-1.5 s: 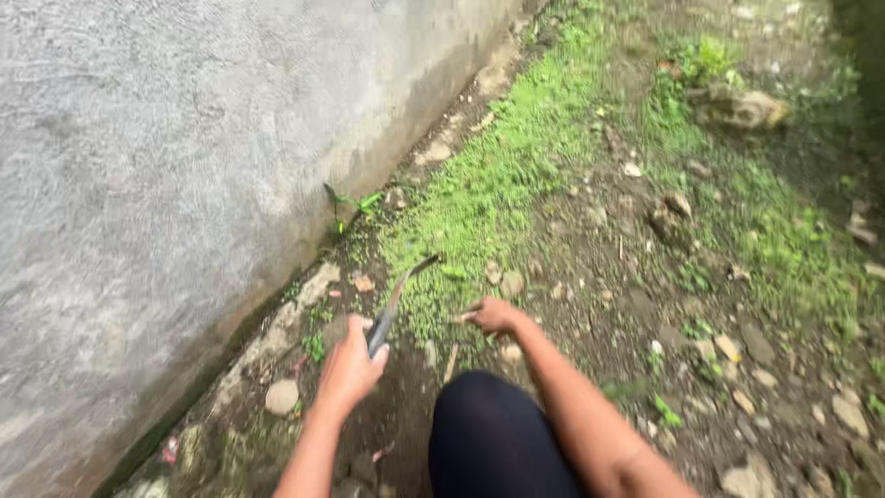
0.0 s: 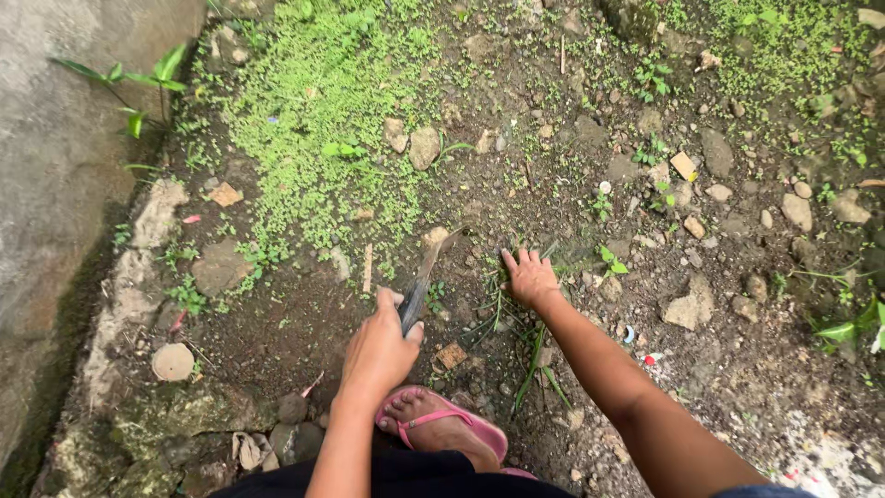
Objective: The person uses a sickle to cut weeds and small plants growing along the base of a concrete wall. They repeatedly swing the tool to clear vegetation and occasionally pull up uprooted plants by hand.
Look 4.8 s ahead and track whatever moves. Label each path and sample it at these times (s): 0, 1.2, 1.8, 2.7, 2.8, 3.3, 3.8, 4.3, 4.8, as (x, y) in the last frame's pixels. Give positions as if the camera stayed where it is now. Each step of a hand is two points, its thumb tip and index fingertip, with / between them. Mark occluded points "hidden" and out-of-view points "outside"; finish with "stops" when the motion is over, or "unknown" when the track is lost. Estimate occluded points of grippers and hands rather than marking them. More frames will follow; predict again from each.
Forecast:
sickle with dark handle: (423, 274) (444, 259) (479, 249) (457, 253) (455, 252) (461, 253) (487, 255) stops
clump of long grass: (519, 307) (523, 323) (524, 328) (526, 310) (529, 309) (532, 313) (555, 324) (576, 325) (555, 343)
left hand: (419, 323)/(394, 298) (443, 310)/(414, 289) (478, 298)/(449, 271) (457, 300)/(431, 278) (455, 301)/(430, 279) (460, 302)/(433, 278) (486, 299)/(458, 273) stops
right hand: (503, 283)/(510, 248) (509, 302)/(513, 310) (498, 289)/(520, 294) (514, 286)/(516, 288) (518, 287)/(520, 286) (520, 297)/(522, 298) (563, 300)/(568, 298) (563, 311)/(573, 312) (544, 337)/(555, 332)

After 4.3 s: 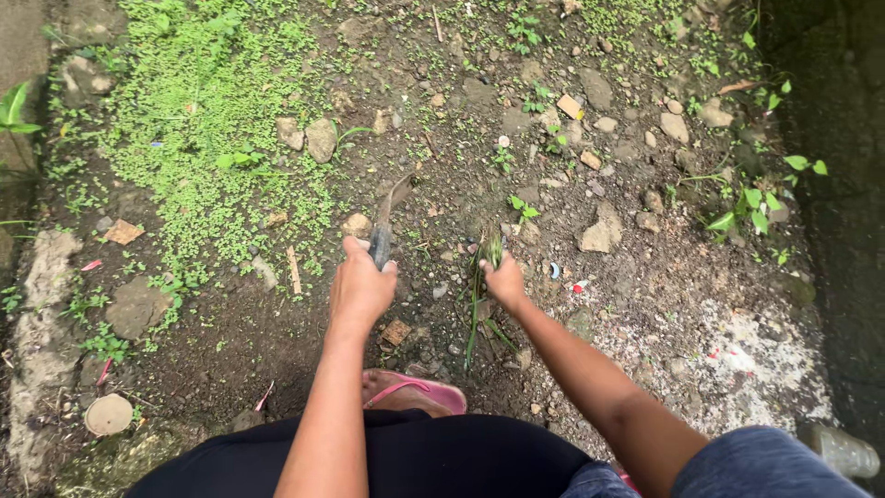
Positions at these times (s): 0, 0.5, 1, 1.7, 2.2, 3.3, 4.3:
sickle with dark handle: (383, 223) (378, 224) (424, 225) (402, 232) (424, 310) (416, 305) (439, 264)
clump of long grass: (488, 270) (477, 293) (566, 272) (648, 353) stops
left hand: (391, 267)/(362, 250) (388, 267)/(355, 251) (430, 266)/(400, 247) (411, 269)/(382, 264) (390, 294)/(366, 303) (375, 293)/(342, 285) (380, 289)/(347, 278)
right hand: (483, 263)/(493, 261) (474, 292)/(485, 285) (567, 276)/(575, 267) (413, 266)/(391, 281) (435, 321)/(430, 340) (412, 311)/(409, 322) (443, 298)/(451, 295)

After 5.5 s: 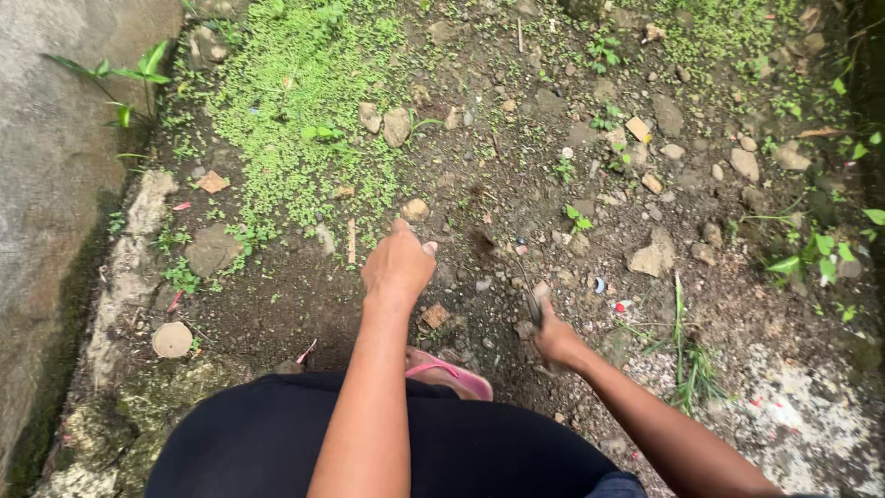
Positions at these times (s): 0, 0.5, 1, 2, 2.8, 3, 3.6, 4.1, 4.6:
sickle with dark handle: (536, 307) (512, 301) (442, 267) (242, 226) (258, 241) (257, 242) (251, 245) (250, 239) (249, 232)
small green weed sprig: hidden hidden (424, 262) (424, 262) (422, 257) (412, 251) (403, 232) (430, 260) hidden
left hand: (430, 246)/(398, 236) (424, 251)/(394, 241) (409, 252)/(385, 259) (228, 291)/(203, 282) (216, 297)/(215, 282) (213, 296)/(213, 280) (205, 297)/(208, 279) (209, 294)/(212, 280) (254, 274)/(236, 289)
right hand: (539, 332)/(547, 295) (537, 356)/(541, 317) (448, 280)/(438, 291) (427, 268)/(420, 263) (422, 259)/(415, 252) (412, 257)/(407, 250) (400, 239)/(400, 244) (437, 265)/(438, 270) (395, 256)/(398, 248)

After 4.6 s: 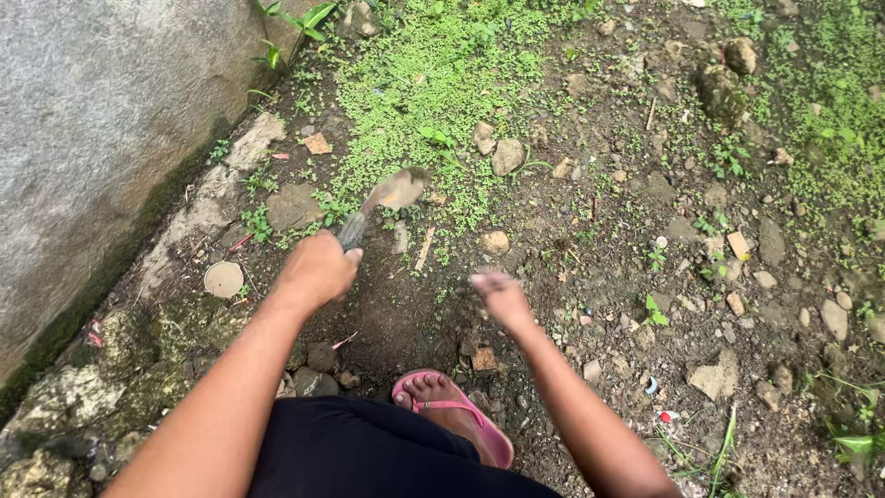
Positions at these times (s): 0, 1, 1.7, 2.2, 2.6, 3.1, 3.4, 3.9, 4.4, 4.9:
sickle with dark handle: (368, 209) (490, 315) (479, 344) (500, 349) (481, 269) (478, 266) (462, 324) (447, 274) (453, 253) (453, 270)
flat wooden stick: (425, 248) (425, 248) (425, 248) (425, 248) (425, 248) (425, 248) (425, 248) (405, 282) (369, 359) (369, 359)
left hand: (358, 250)/(333, 258) (340, 273)/(315, 262) (337, 269)/(313, 254) (348, 272)/(324, 268) (339, 269)/(305, 251) (352, 265)/(327, 259) (345, 271)/(319, 261) (339, 269)/(316, 262) (336, 268)/(319, 260) (342, 265)/(320, 257)
right hand: (475, 280)/(477, 273) (514, 350)/(519, 360) (529, 383)/(525, 358) (523, 377)/(519, 350) (511, 322)/(506, 283) (507, 316)/(504, 272) (515, 366)/(494, 322) (479, 319)/(467, 277) (481, 308)/(468, 259) (489, 323)/(472, 278)

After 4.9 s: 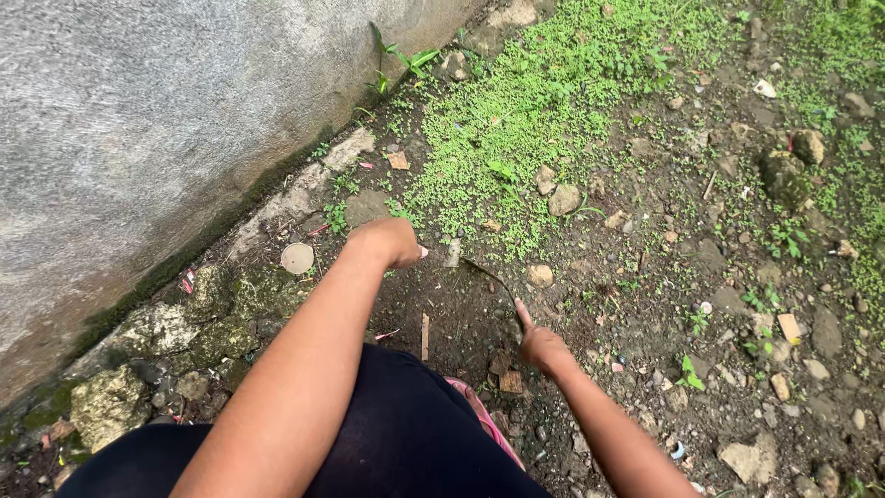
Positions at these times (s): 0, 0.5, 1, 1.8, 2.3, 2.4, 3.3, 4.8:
sickle with dark handle: (506, 289) (494, 286) (502, 268) (470, 299) (467, 232) (457, 232) (287, 217) (283, 237)
small leafy weed tuft: (335, 217) (335, 217) (335, 217) (335, 217) (335, 217) (335, 217) (335, 217) (365, 177)
left hand: (419, 255)/(400, 247) (425, 256)/(404, 247) (428, 253)/(404, 245) (427, 237)/(410, 220) (307, 286)/(291, 270) (305, 276)/(295, 263) (304, 242)/(307, 242) (282, 281)/(277, 281)
right hand: (533, 344)/(523, 300) (518, 337)/(508, 293) (521, 322)/(516, 274) (501, 345)/(479, 305) (471, 269)/(480, 228) (463, 270)/(474, 253) (361, 227)/(369, 235) (368, 177)/(369, 179)

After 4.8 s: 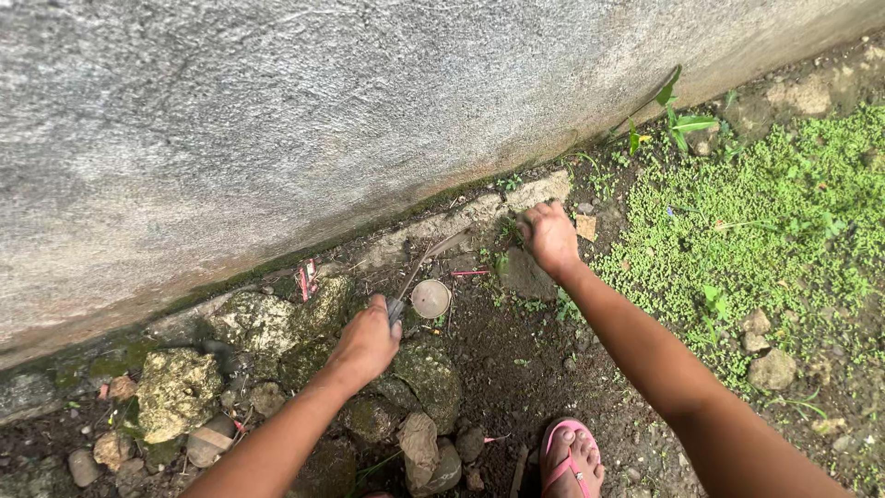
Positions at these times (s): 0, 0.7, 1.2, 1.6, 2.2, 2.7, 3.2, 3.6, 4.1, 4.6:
small leafy weed tuft: (523, 230) (508, 238) (510, 242) (504, 243) (521, 233) (508, 244) (516, 230) (519, 228) (568, 298) (568, 298)
right hand: (524, 228)/(522, 229) (526, 244)/(518, 236) (502, 262)/(512, 259) (502, 238)/(510, 248) (523, 232)/(522, 235) (521, 249)/(517, 249) (511, 243)/(521, 232) (531, 236)/(517, 227) (584, 218)/(582, 233) (529, 212)/(526, 217)

